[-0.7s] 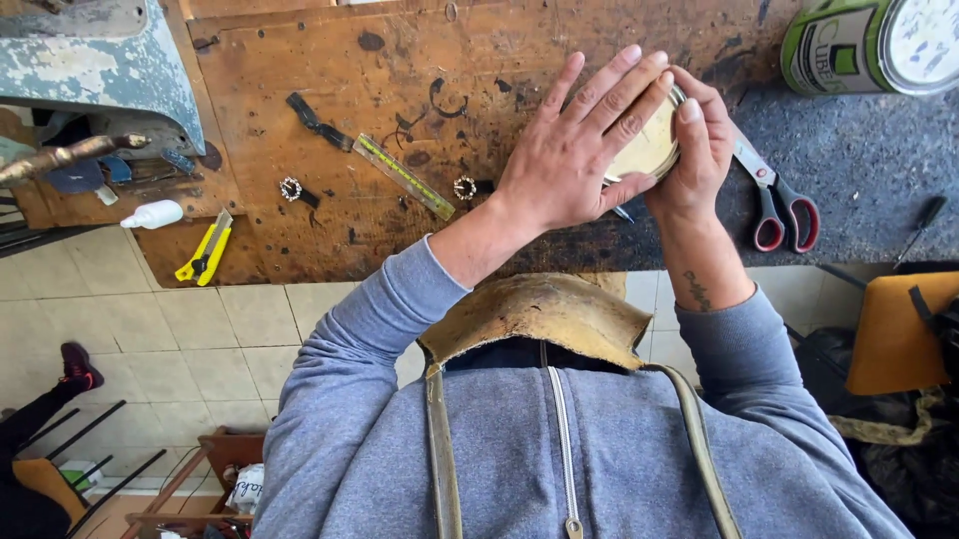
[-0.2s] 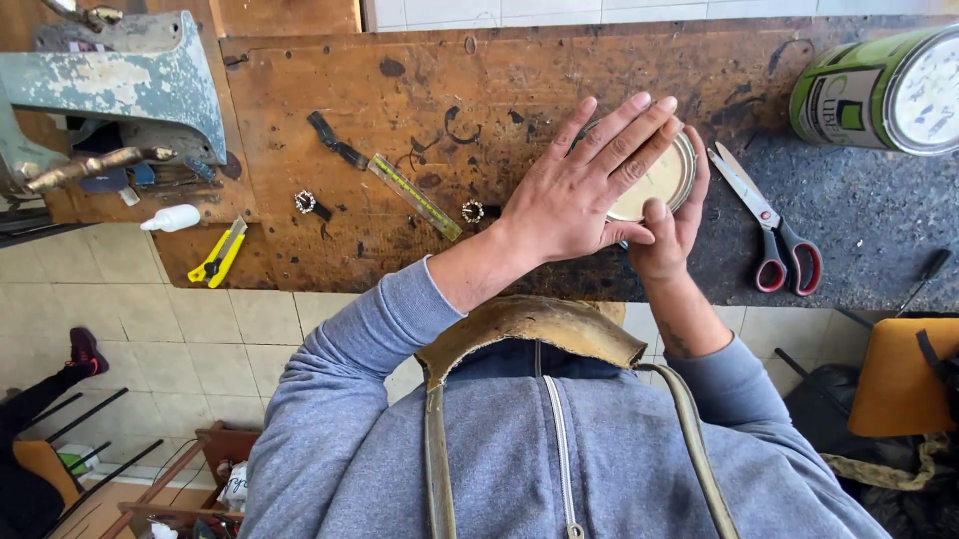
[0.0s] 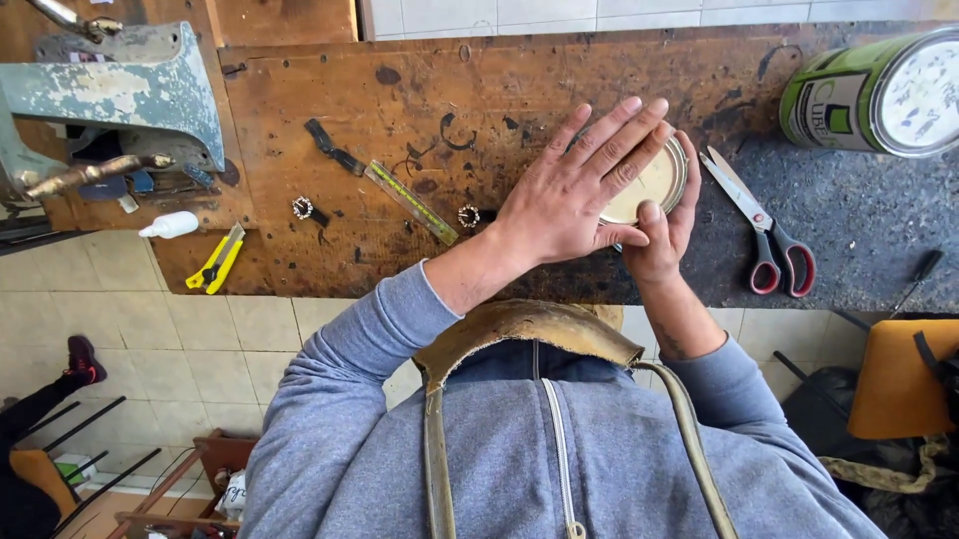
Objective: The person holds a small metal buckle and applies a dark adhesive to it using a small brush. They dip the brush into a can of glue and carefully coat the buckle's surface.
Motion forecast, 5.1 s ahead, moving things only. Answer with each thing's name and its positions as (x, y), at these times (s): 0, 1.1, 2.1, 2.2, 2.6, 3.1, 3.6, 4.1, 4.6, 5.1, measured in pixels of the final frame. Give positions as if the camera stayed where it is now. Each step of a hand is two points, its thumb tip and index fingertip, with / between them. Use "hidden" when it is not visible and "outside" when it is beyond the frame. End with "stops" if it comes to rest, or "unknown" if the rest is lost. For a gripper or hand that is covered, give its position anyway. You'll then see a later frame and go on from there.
blue glue can with metal lid: (641, 175) (636, 174) (850, 262) outside outside (952, 203) stops
round jeweled buckle with black strap: (470, 217) (470, 217) (470, 217) (470, 217) (470, 217) (482, 229) (543, 316) (459, 332) (439, 330) (454, 319)
left hand: (658, 250)/(667, 134) (601, 202)/(606, 124) (482, 233)/(487, 225) (474, 235)/(478, 224) (444, 234)/(434, 213) (490, 229)/(480, 221) (550, 314)/(542, 299) (466, 332)/(461, 320) (421, 338)/(433, 327) (438, 327)/(454, 325)
right hand: (650, 209)/(683, 143) (654, 207)/(677, 137) (834, 337)/outside (913, 255)/outside unknown

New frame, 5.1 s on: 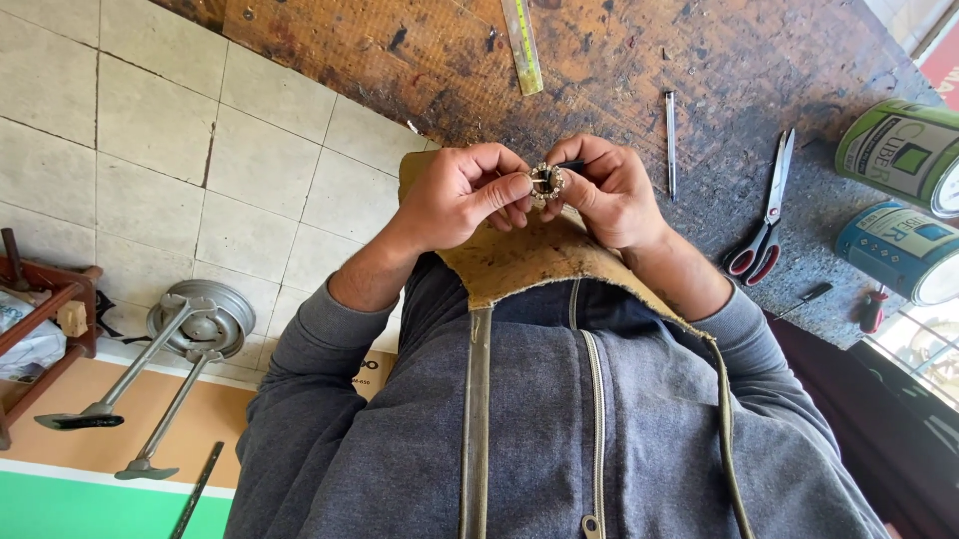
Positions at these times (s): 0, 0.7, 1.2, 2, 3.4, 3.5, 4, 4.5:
round jeweled buckle with black strap: (547, 181) (546, 175) (536, 159) (549, 151) (527, 241) (505, 256) (181, 321) outside
round jeweled buckle with black strap: hidden hidden hidden hidden (502, 235) (486, 246) (225, 277) outside
left hand: (531, 183)/(534, 189) (533, 165)/(524, 172) (528, 147)/(520, 138) unknown
right hand: (551, 179)/(545, 175) (542, 184)/(548, 183) (540, 175)/(536, 169) (556, 178)/(551, 161) (525, 257)/(527, 227) (505, 267)/(504, 241) (201, 317)/(175, 301) outside

